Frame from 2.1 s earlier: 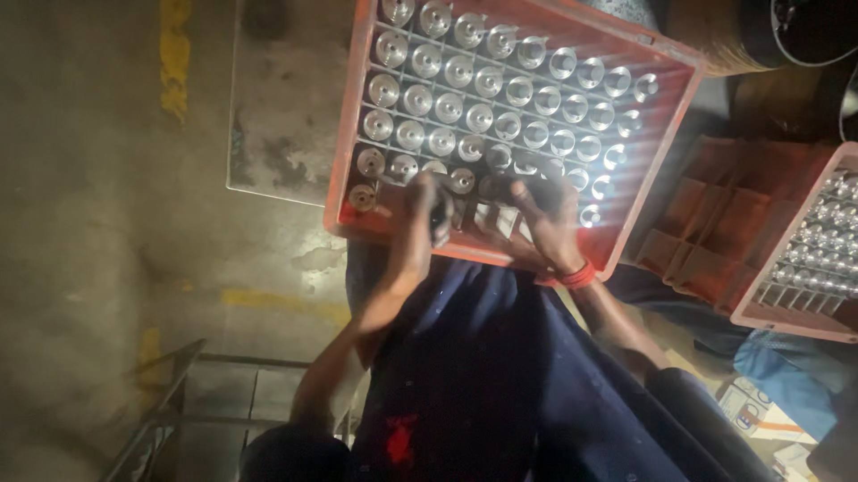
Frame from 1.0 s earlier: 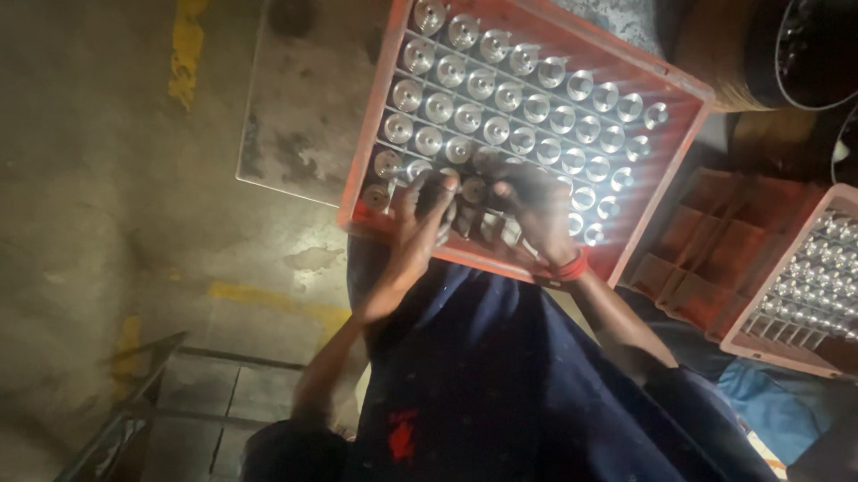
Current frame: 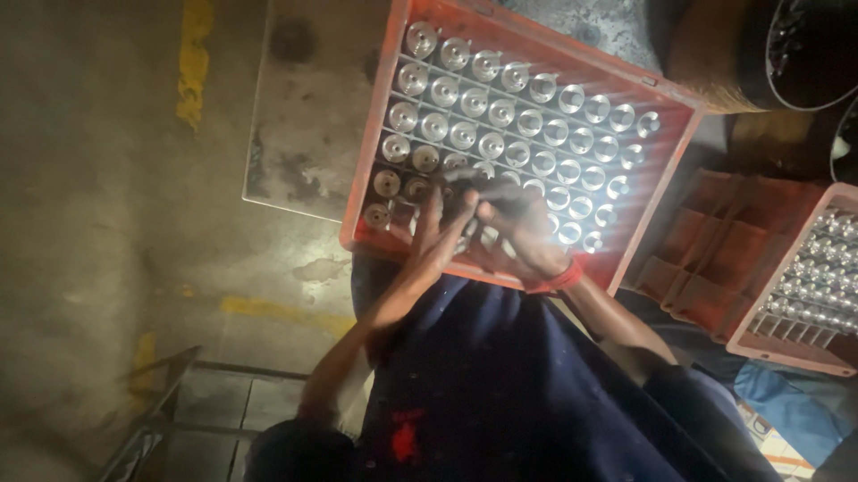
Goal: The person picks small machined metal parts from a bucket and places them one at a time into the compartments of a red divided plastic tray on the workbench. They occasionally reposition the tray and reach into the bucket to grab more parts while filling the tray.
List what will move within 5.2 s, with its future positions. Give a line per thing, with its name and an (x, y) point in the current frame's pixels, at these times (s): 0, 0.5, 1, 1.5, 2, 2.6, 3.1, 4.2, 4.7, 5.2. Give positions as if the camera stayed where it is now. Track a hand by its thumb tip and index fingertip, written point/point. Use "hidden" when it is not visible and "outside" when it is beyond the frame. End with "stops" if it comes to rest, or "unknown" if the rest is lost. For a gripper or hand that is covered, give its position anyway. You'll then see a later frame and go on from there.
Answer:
red divided plastic tray: (517, 142) (517, 142) (517, 142) (517, 142) (517, 142) (517, 142) (517, 142) (517, 142) (440, 166) (429, 160)
handful of small dark metal parts: (453, 204) (432, 216) (425, 212) (436, 210) (445, 221) (438, 219) (430, 226) (351, 196) hidden hidden
left hand: (474, 198)/(470, 175) (425, 183)/(437, 191) (421, 184)/(432, 182) (454, 209)/(456, 185) (439, 196)/(449, 198) (432, 198)/(442, 191) (418, 199)/(448, 187) (379, 176)/(363, 160) (317, 107)/(296, 112) (277, 99)/(257, 91)
right hand: (477, 207)/(476, 195) (479, 179)/(483, 165) (496, 164)/(495, 150) (471, 202)/(475, 179) (498, 131)/(487, 114) (501, 151)/(503, 138) (502, 101)/(502, 82) (480, 200)/(475, 182) outside outside

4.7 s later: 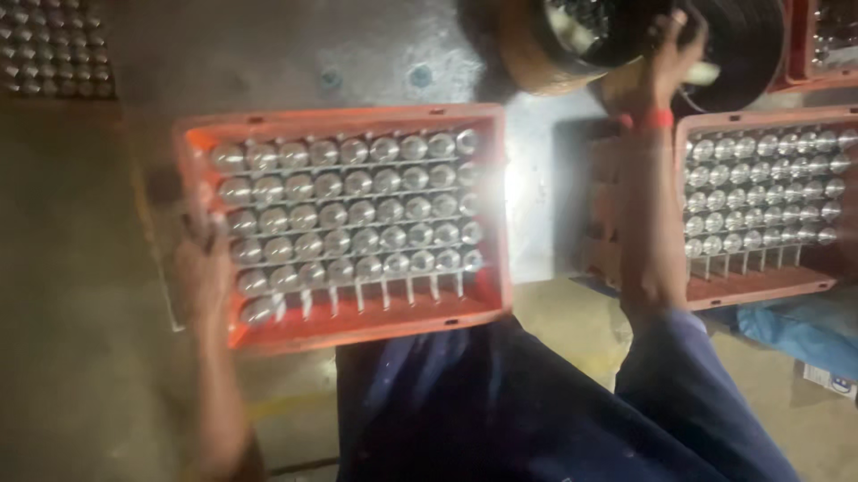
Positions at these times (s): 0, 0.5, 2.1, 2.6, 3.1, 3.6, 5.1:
red divided plastic tray: (351, 225) (335, 224) (352, 211) (368, 192) stops
handful of small dark metal parts: hidden hidden hidden (375, 254) (332, 258) (284, 262) (301, 261)
left hand: (221, 216)/(212, 224) (182, 223)/(165, 222) (198, 202)/(169, 193) (356, 244)/(372, 228) (341, 233)/(348, 227) (247, 245)/(275, 222) (279, 238)/(299, 240)
right hand: outside outside outside (375, 210)/(374, 211) (302, 263)/(301, 252) (356, 232)/(337, 214) (349, 209)/(325, 199)

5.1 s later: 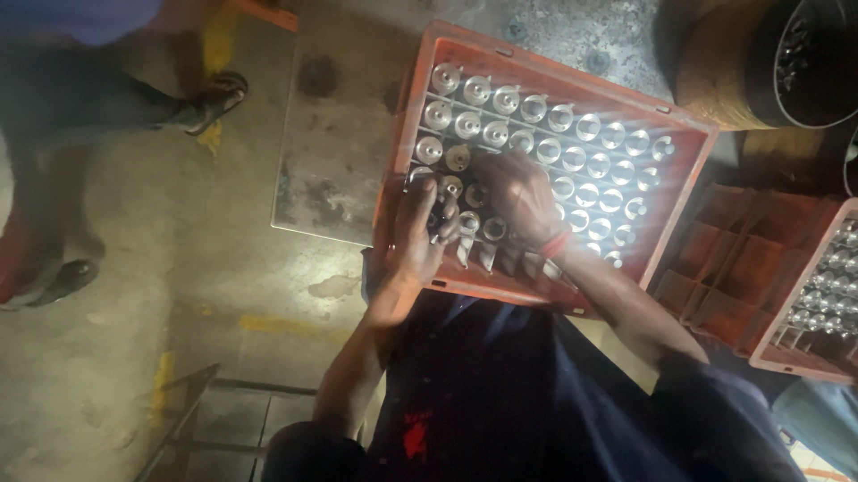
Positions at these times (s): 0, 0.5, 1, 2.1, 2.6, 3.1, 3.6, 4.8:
handful of small dark metal parts: (438, 214) (459, 216) (442, 212) (439, 211) (436, 203) (442, 207) (435, 190) (425, 203)
left hand: (428, 186)/(442, 193) (460, 190)/(476, 186) (438, 180)/(450, 186) (453, 186)/(455, 194) (430, 175)/(449, 185) (433, 178)/(447, 186) (447, 175)/(442, 165) (414, 179)/(423, 178)
right hand: (491, 180)/(476, 163) (486, 198)/(483, 180) (498, 146)/(487, 121) (486, 160)/(488, 130) (507, 119)/(505, 108) (485, 105)/(470, 91) (466, 175)/(463, 160) (468, 168)/(456, 152)

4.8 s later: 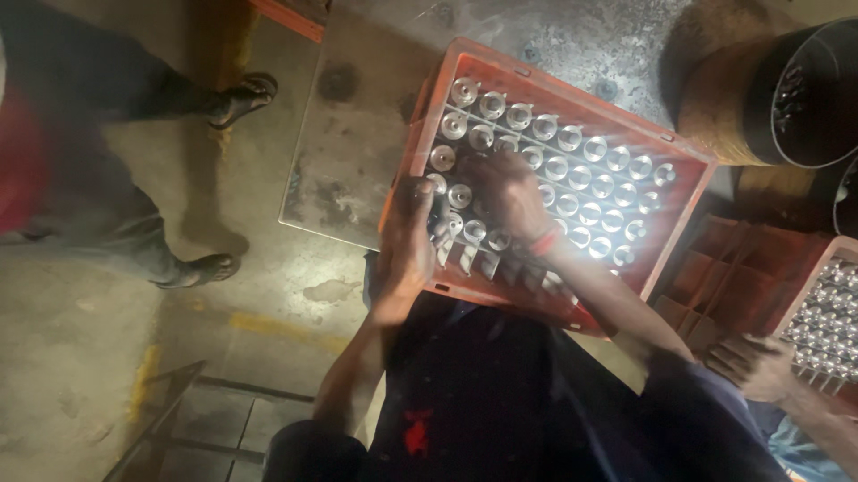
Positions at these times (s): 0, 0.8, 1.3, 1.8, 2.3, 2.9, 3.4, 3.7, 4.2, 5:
handful of small dark metal parts: (434, 212) (420, 223) (419, 231) (400, 254) (424, 256) (366, 257) (419, 241) (392, 242) (418, 239) (409, 232)
left hand: (425, 187)/(434, 187) (405, 210)/(420, 200) (435, 229)/(432, 211) (380, 235)/(394, 235) (445, 241)/(427, 228) (348, 239)/(362, 240) (426, 226)/(425, 206) (369, 218)/(388, 218) (396, 217)/(413, 187) (391, 206)/(423, 198)
right hand: (478, 181)/(467, 165) (477, 208)/(476, 185) (466, 220)/(463, 193) (462, 244)/(447, 224) (456, 269)/(455, 238) (421, 253)/(408, 244) (449, 239)/(442, 221) (439, 231)/(426, 211) (442, 223)/(433, 202) (454, 203)/(447, 173)

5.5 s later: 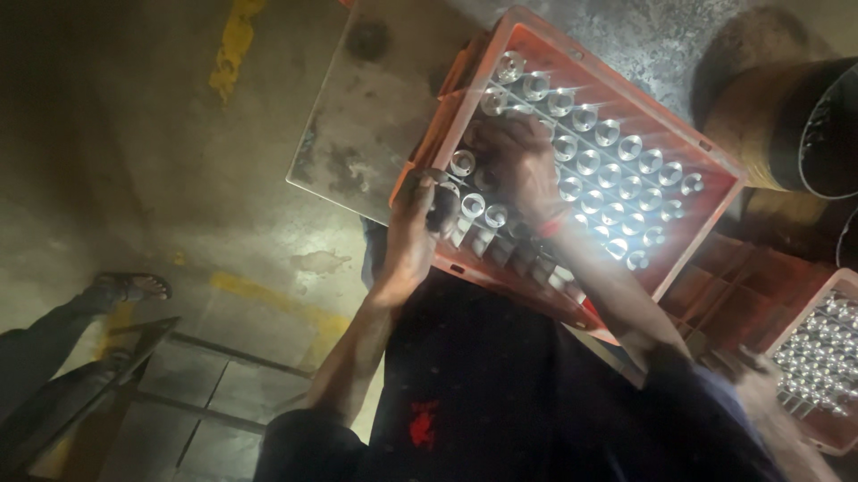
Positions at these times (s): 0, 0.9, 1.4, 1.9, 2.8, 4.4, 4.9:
red divided plastic tray: (572, 174) (572, 174) (572, 174) (572, 174) (572, 174) (459, 178) (452, 195)
left hand: (428, 178)/(445, 180) (437, 179)/(446, 166) (437, 173)/(453, 173) (444, 179)/(455, 178) (454, 188)/(465, 173) (398, 110)/(376, 95) (386, 119)/(364, 124)
right hand: (482, 155)/(476, 132) (502, 124)/(507, 105) (487, 110)/(484, 97) (512, 135)/(514, 122) (549, 122)/(539, 106) unknown

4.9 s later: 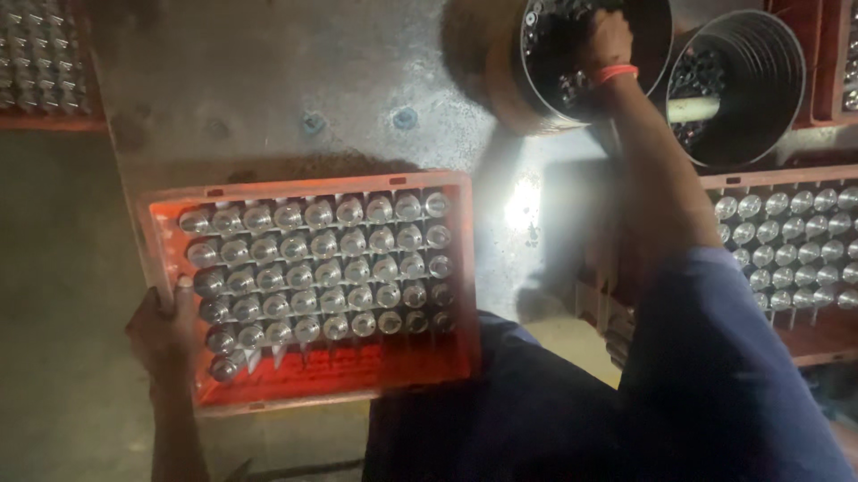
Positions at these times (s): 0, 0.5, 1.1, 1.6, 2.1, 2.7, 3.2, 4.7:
red divided plastic tray: (316, 288) (309, 278) (335, 259) (351, 242) (352, 249) stops
cream plastic rod tool: (692, 110) (692, 110) (698, 136) (707, 169) (472, 329) (482, 341) (484, 307) (477, 201)
left hand: (186, 282)/(177, 292) (178, 283)/(169, 280) (199, 269)/(188, 276) (210, 261)/(213, 245) (214, 263)/(212, 273) (211, 264)/(212, 272) (215, 259)/(213, 273) (219, 258)/(212, 276)
right hand: (570, 17)/(582, 12) (692, 75)/(727, 56) (665, 95)/(686, 48) (733, 162)/(742, 115) (506, 322)/(516, 274) (476, 341)/(495, 325) (483, 308)/(508, 283) (483, 201)/(515, 161)

